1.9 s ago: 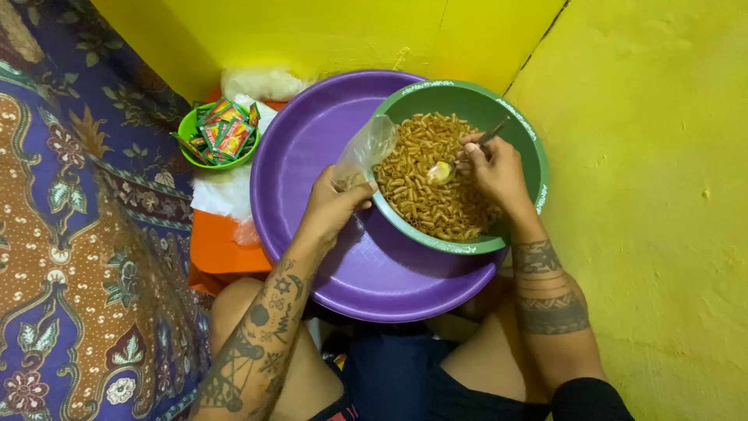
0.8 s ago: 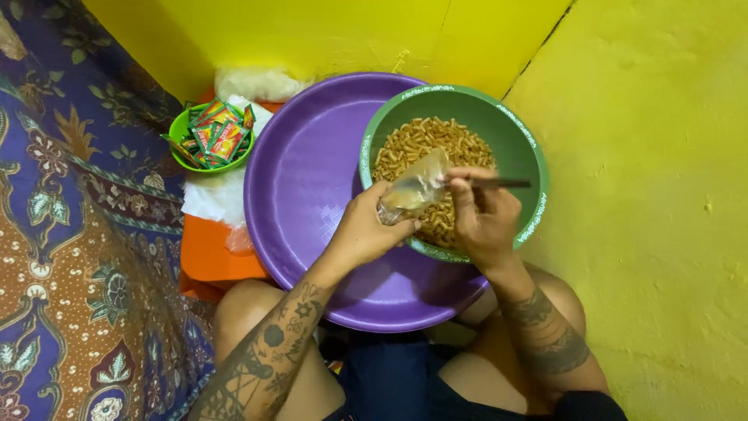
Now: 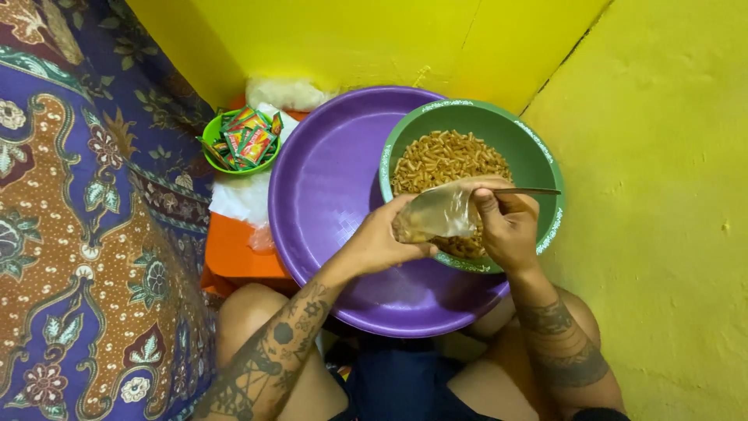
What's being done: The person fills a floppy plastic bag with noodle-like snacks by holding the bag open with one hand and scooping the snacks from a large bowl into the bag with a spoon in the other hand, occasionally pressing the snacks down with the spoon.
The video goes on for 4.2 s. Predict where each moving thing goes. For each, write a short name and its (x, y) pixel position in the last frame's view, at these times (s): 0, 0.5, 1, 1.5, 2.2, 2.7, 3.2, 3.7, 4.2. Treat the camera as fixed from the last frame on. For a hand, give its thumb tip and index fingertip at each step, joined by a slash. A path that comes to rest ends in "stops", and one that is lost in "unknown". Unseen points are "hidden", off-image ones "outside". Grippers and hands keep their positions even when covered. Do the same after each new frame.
metal spoon: (497, 192) (472, 206) (468, 205) (460, 210) (476, 203) (483, 201) (470, 206) stops
left hand: (434, 248)/(425, 201) (430, 228)/(421, 201) (429, 241)/(425, 204) (413, 226)/(415, 201) (426, 232)/(427, 205) (417, 232)/(419, 208) stops
right hand: (475, 189)/(465, 189) (449, 207)/(440, 206) (437, 212)/(439, 215) (442, 208)/(437, 208) (458, 200)/(450, 200) (462, 197)/(453, 196) (451, 203)/(446, 202) stops

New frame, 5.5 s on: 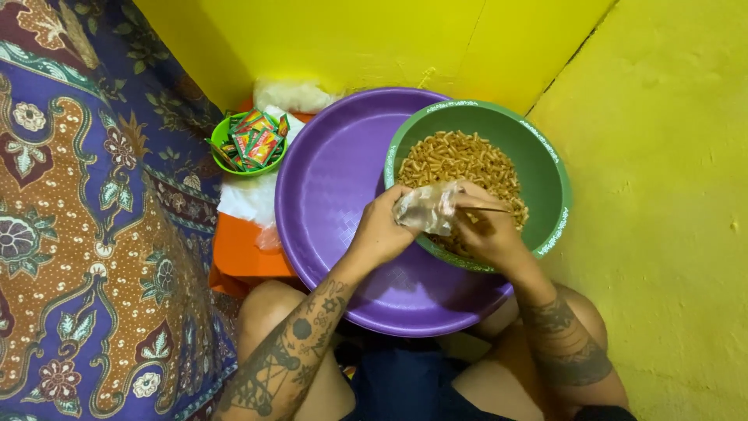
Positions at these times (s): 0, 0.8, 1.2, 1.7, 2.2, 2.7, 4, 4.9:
clear plastic bag: (425, 208) (438, 213) (448, 218) (443, 203) (439, 202) (435, 211) (433, 200) (427, 205)
metal spoon: (465, 208) (496, 198) (503, 198) (508, 193) (510, 195) (504, 207) (533, 202) (512, 194)
left hand: (421, 225)/(419, 201) (435, 237)/(430, 203) (449, 253)/(433, 177) (438, 240)/(443, 206) (417, 223)/(416, 199) (430, 241)/(428, 212) (413, 229)/(419, 199) (403, 224)/(406, 198)
right hand: (445, 210)/(442, 205) (470, 194)/(464, 194) (481, 192)/(470, 195) (484, 184)/(471, 186) (484, 188)/(473, 183) (466, 205)/(458, 201) (504, 191)/(492, 182) (468, 191)/(489, 172)

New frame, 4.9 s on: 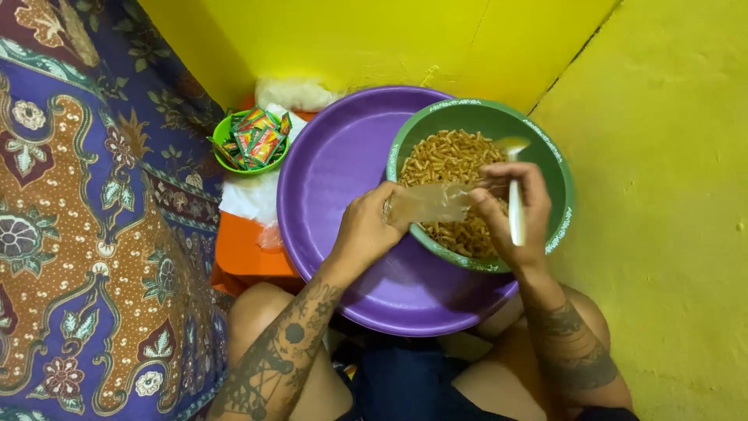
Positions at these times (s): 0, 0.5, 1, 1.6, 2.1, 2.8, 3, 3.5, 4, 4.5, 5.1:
clear plastic bag: (428, 203) (424, 190) (392, 163) (415, 191) (435, 194) (428, 216) (428, 211) (429, 212) (428, 211) (420, 201) (423, 205)
metal spoon: (514, 193) (520, 174) (502, 167) (529, 164) (496, 190) (468, 216) (488, 205) (487, 204) (482, 204) (470, 196) (467, 195)
left hand: (404, 222)/(407, 196) (413, 221)/(408, 192) (381, 203)/(369, 185) (387, 215)/(382, 197) (419, 223)/(414, 201) (427, 231)/(422, 210) (422, 229)/(420, 211) (426, 228)/(425, 209) (428, 227)/(424, 208) (419, 218)/(410, 201) (418, 222)/(411, 202)
right hand: (470, 189)/(491, 170) (522, 156)/(504, 150) (493, 159)/(482, 180) (525, 151)/(502, 165) (470, 180)/(460, 182) (444, 224)/(441, 216) (459, 206)/(452, 200) (460, 205)/(455, 200) (456, 206)/(450, 203) (472, 191)/(468, 187) (473, 191)/(464, 189)

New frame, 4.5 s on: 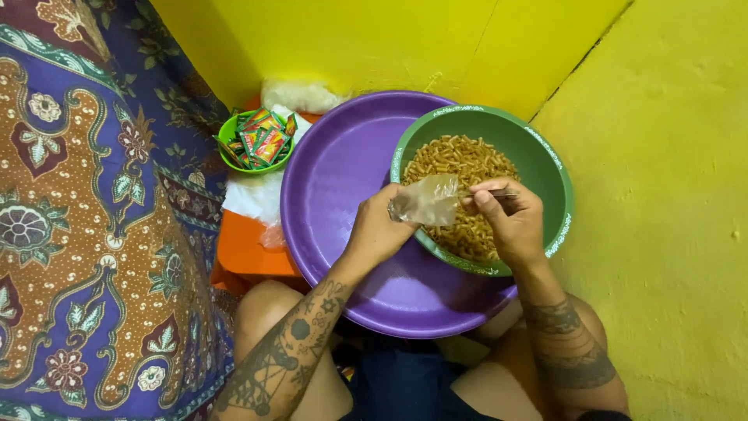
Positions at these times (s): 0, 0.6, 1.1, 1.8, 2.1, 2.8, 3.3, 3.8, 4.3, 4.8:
clear plastic bag: (424, 201) (428, 205) (424, 206) (420, 207) (424, 212) (429, 192) (432, 199) (436, 201) (444, 216) (435, 203)
metal spoon: (475, 196) (471, 196) (464, 198) (462, 199) (462, 211) (482, 201) (484, 209) (485, 202) (491, 203) (478, 207)
left hand: (424, 218)/(415, 201) (423, 222)/(415, 202) (424, 221)/(416, 204) (422, 221)/(414, 202) (428, 232)/(422, 206) (422, 217)/(414, 198) (426, 220)/(418, 204) (423, 225)/(418, 208) (437, 242)/(437, 208) (427, 226)/(424, 210)
right hand: (477, 192)/(473, 188) (478, 192)/(469, 189) (472, 197)/(463, 193) (456, 202)/(451, 197) (447, 216)/(449, 210) (468, 196)/(465, 189) (469, 202)/(464, 196) (471, 201)/(466, 196) (480, 200)/(472, 202) (465, 207)/(459, 200)

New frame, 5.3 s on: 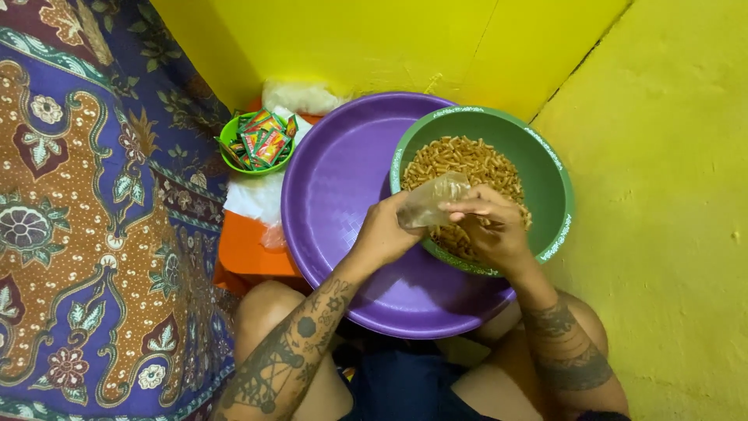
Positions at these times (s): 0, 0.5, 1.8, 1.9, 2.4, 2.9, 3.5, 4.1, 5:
metal spoon: (470, 214) (469, 208) (494, 201) (490, 203) (486, 203) (489, 198) (476, 206) (470, 210) (471, 210)
right hand: (447, 213)/(445, 206) (452, 208)/(450, 201) (485, 199)/(481, 196) (478, 202)/(475, 199) (471, 203)/(469, 198) (478, 199)/(474, 195) (456, 210)/(453, 206) (448, 215)/(449, 209) (447, 218)/(453, 209)

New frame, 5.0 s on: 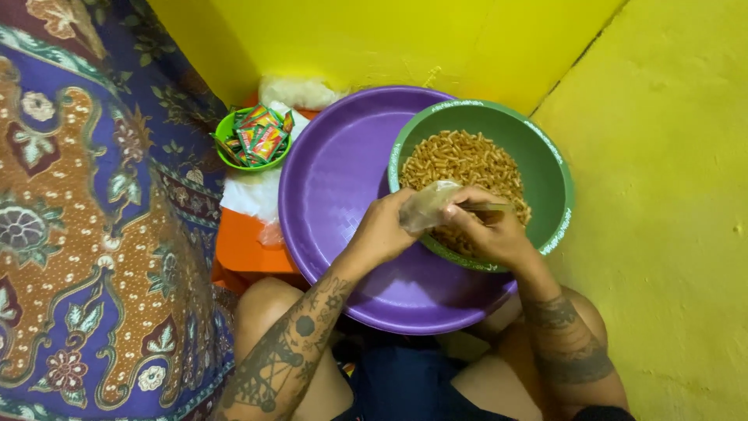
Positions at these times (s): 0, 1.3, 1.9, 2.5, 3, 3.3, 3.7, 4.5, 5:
clear plastic bag: (429, 206) (380, 158) (426, 207) (418, 197) (433, 205) (423, 203) (422, 204) (429, 205) (427, 197)
metal spoon: (467, 207) (505, 167) (522, 180) (538, 175) (469, 206) (463, 208) (464, 208) (473, 207) (462, 210)
left hand: (427, 228)/(422, 205) (391, 186)/(373, 168) (420, 233)/(411, 215) (413, 229)/(406, 213) (427, 229)/(422, 211) (427, 227)/(418, 212) (427, 229)/(419, 212) (428, 243)/(427, 208) (420, 231)/(420, 206)
right hand: (444, 216)/(450, 207) (516, 159)/(501, 166) (532, 166)/(509, 175) (555, 162)/(530, 171) (465, 207)/(457, 202) (450, 207)/(443, 202) (444, 211)/(437, 208) (450, 207)/(444, 202) (445, 210)/(439, 205)

